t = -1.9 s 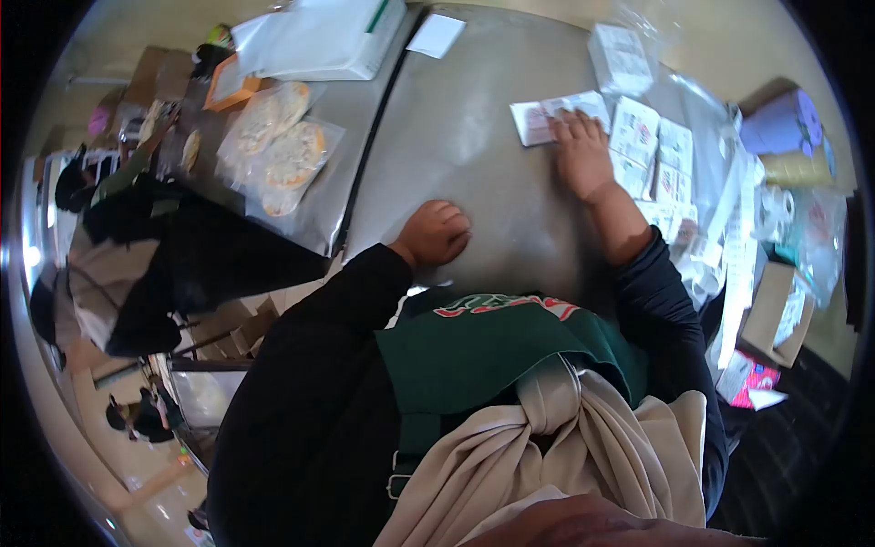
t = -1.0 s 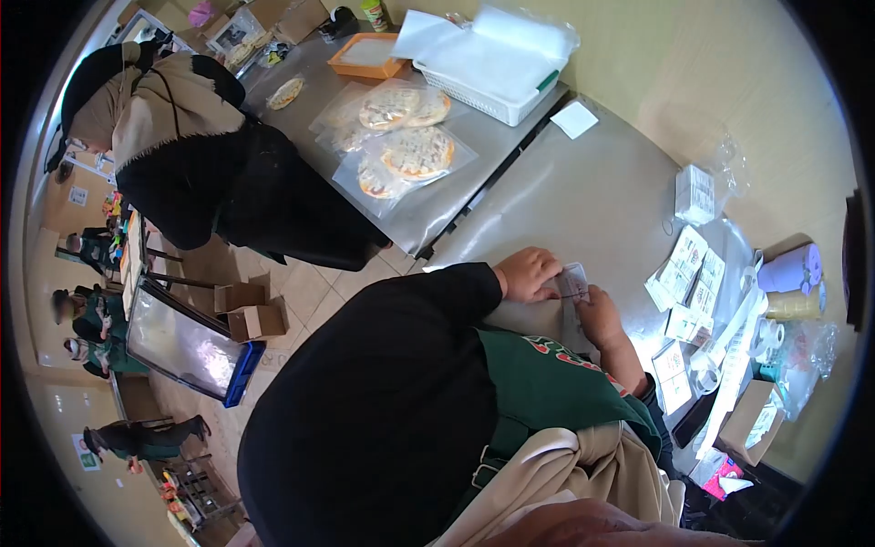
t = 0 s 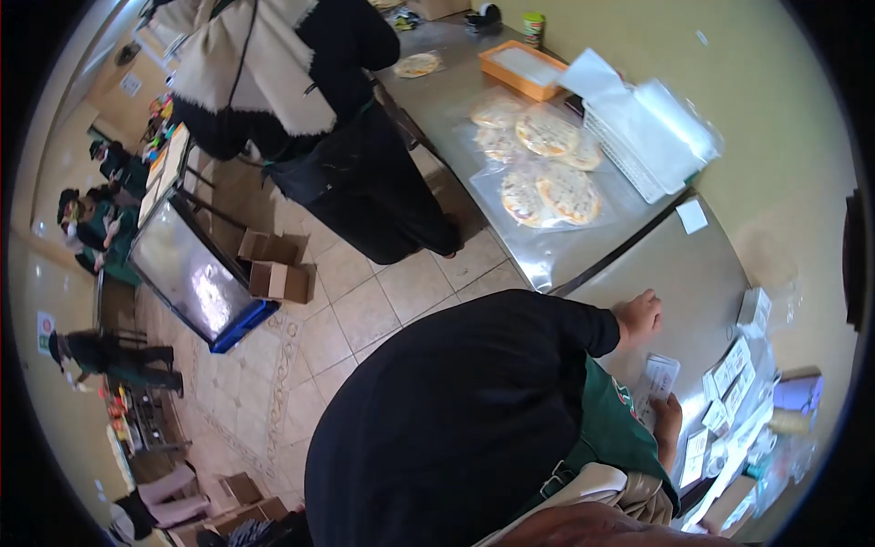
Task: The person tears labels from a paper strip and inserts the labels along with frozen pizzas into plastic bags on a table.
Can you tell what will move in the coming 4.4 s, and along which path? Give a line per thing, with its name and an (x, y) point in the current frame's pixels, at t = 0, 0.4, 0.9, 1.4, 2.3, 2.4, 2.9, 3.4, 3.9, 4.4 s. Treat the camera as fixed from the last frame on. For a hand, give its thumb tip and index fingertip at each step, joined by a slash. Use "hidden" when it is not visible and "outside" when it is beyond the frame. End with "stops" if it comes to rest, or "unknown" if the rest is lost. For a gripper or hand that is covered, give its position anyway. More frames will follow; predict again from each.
stack of printed labels: (658, 387) (664, 399) stops
bagged frozen pizza: (547, 133) (547, 133) (547, 133) (549, 134) (653, 309) (654, 312) (648, 307) (650, 312) (650, 312) hidden
printed paper label: hidden hidden hidden hidden (659, 427) (638, 420) (642, 339) (651, 317) (651, 317) hidden
bagged frozen pizza: (567, 194) (567, 194) (567, 194) (567, 194) (567, 194) (567, 194) (567, 194) (567, 194) (582, 212) (661, 306)
left hand: (659, 322)/(656, 319) (655, 351)/(655, 346) (655, 353)/(651, 350) (519, 126)/(529, 106) (654, 328)/(663, 324) (653, 337)/(663, 333) (625, 339)/(637, 328) (589, 246)/(597, 228) (614, 179)/(617, 174) (671, 313)/(679, 305)
right hand: (657, 401)/(656, 390) (658, 413)/(674, 408) (668, 410)/(664, 405) (667, 431)/(671, 435) (671, 429)/(669, 427) (655, 423)/(651, 420) (655, 350)/(654, 352) (658, 394)/(664, 395) (653, 423)/(656, 428) (671, 433)/(671, 430)

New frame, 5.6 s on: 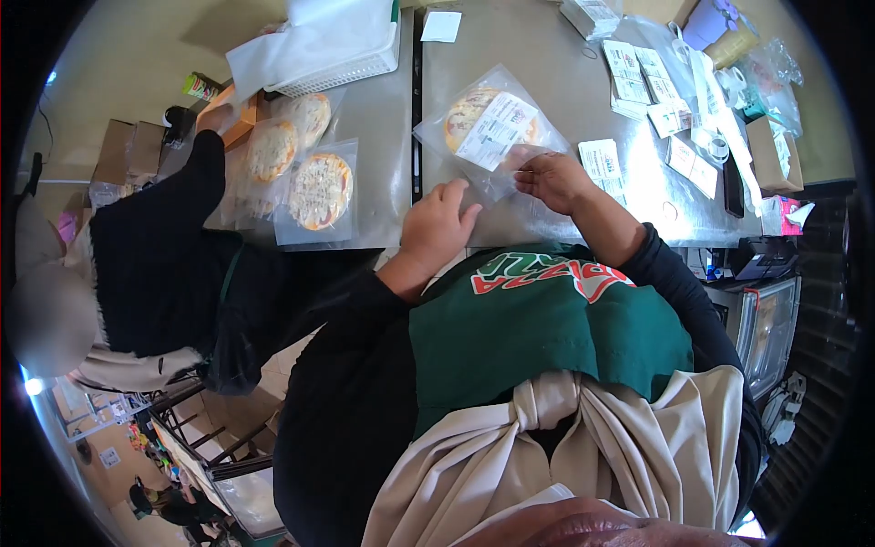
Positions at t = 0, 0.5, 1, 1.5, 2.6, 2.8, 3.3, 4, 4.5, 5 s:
bagged frozen pizza: (320, 190) (320, 190) (320, 190) (330, 188) (521, 117) (520, 119) (491, 118) stops
printed paper label: hidden hidden (607, 183) (615, 182) (624, 180) (587, 204) (525, 126) (488, 122) (480, 108) (484, 115)
left hand: (476, 208)/(463, 185) (320, 230)/(310, 208) (297, 246)/(297, 210) (302, 231)/(297, 213) (503, 132)/(498, 111) (499, 162)/(501, 138) (499, 188)/(496, 176) (482, 173)/(476, 205) (468, 173)/(480, 186) (484, 169)/(481, 170)
right hand: (524, 162)/(512, 152) (586, 179)/(594, 167) (621, 198)/(631, 196) (631, 193)/(633, 193) (637, 197)/(636, 186) (607, 220)/(602, 210) (537, 138)/(533, 136) (587, 134)/(585, 147) (554, 118)/(558, 127) (544, 137)/(548, 144)

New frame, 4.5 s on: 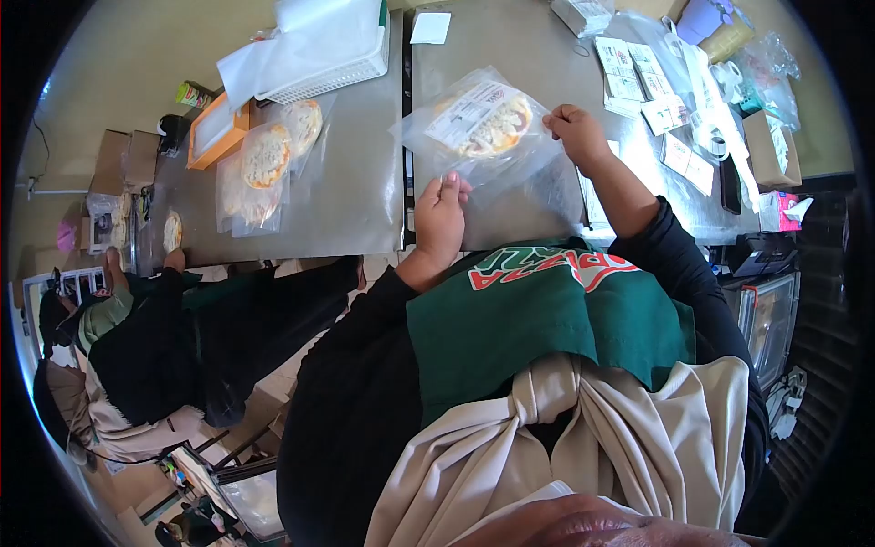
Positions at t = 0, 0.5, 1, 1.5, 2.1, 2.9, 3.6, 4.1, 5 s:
bagged frozen pizza: hidden (484, 131) (516, 85) hidden hidden hidden hidden hidden hidden
bagged frozen pizza: hidden (483, 127) (517, 82) hidden hidden hidden hidden hidden hidden
bagged frozen pizza: (483, 120) (481, 123) (516, 77) stops
printed paper label: (469, 114) (474, 119) (511, 65) stops
bagged frozen pizza: (267, 156) (267, 156) (267, 156) (267, 156) (266, 156) (422, 174) (428, 181) (440, 180) (440, 180)
printed paper label: hidden hidden hidden hidden (612, 184) (576, 210) (450, 183) (427, 178) (427, 178)
left hand: (458, 179)/(471, 192) (475, 174)/(473, 174) (488, 109)/(485, 108) (302, 168)/(279, 144) (245, 182)/(238, 172) (396, 172)/(395, 158) (435, 238)/(428, 225) (371, 212)/(358, 215) (251, 187)/(247, 170)
right hand: (545, 120)/(549, 129) (536, 139)/(540, 146) (557, 107)/(561, 113) (608, 191)/(635, 176) (622, 200)/(631, 198) (599, 214)/(594, 218) (464, 198)/(462, 199) (507, 223)/(503, 224) (621, 198)/(645, 184)

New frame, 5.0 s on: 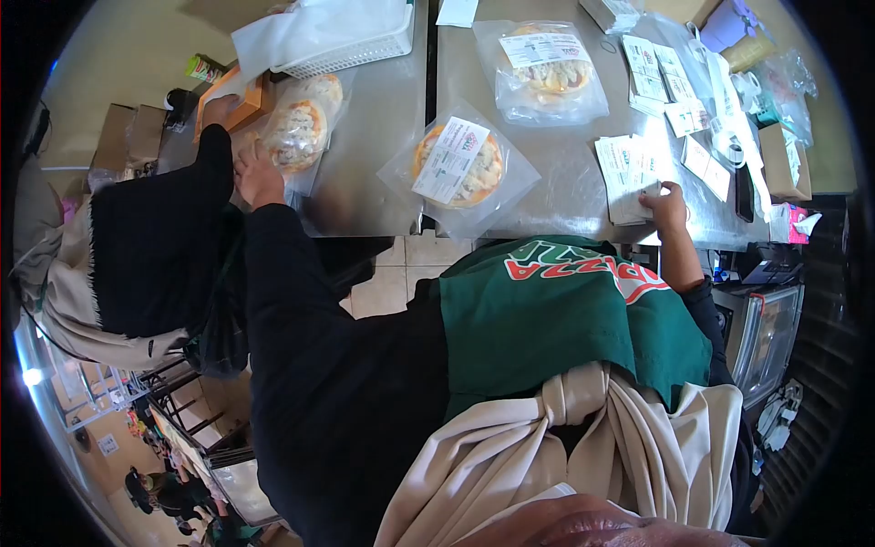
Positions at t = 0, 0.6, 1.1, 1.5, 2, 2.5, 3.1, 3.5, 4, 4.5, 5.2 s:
bagged frozen pizza: (294, 134) (294, 134) (297, 139) (369, 152) (460, 155) (443, 157) (432, 166) (433, 161) (429, 159) (422, 160) (422, 160)
printed paper label: (638, 178) (643, 172) (637, 173) (618, 172) (551, 215) (487, 182) (452, 162) (444, 157) (441, 153) stops
printed paper label: hidden hidden hidden hidden hidden hidden hidden (722, 158) (732, 150) (641, 162) (607, 153)
printed paper label: hidden hidden hidden hidden hidden hidden hidden hidden hidden (612, 164) (377, 181)
left hand: (263, 162)/(258, 144) (256, 158)/(256, 145) (264, 149)/(267, 141) (307, 107)/(307, 101) (474, 151)/(468, 144) (451, 205)/(448, 188) (458, 219)/(457, 206) (479, 195)/(451, 170) (482, 189)/(454, 168) (608, 172)/(600, 161) (353, 166)/(364, 160)
right hand: (642, 196)/(664, 184) (649, 186)/(646, 180) (645, 191)/(639, 183) (635, 189)/(625, 181) (582, 222)/(570, 221) (506, 181)/(501, 188) (614, 166)/(606, 167) (738, 168)/(745, 153) (743, 160)/(741, 154) (650, 161)/(639, 159) (620, 157)/(618, 158)

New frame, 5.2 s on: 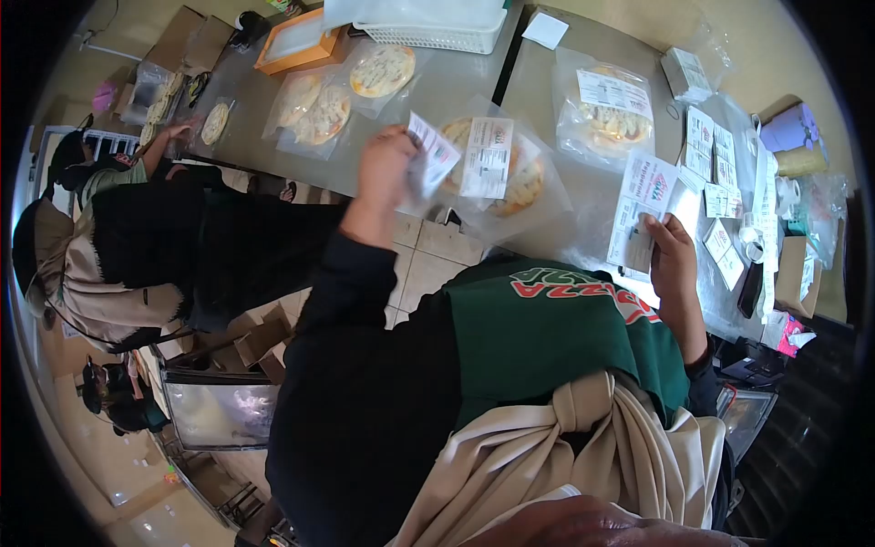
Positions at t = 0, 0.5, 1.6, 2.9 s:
printed paper label: (641, 211) (655, 259) (504, 183) (451, 137)
printed paper label: (425, 164) (335, 132) (417, 187) (393, 204)
bagged frozen pizza: (381, 70) (381, 70) (472, 133) (419, 142)
left hand: (408, 142)/(420, 141) (348, 100)/(347, 95) (460, 158)/(452, 158) (430, 170)/(422, 174)
right hand: (651, 218)/(648, 219) (663, 270)/(661, 271) (516, 180)/(515, 183) (465, 147)/(474, 149)

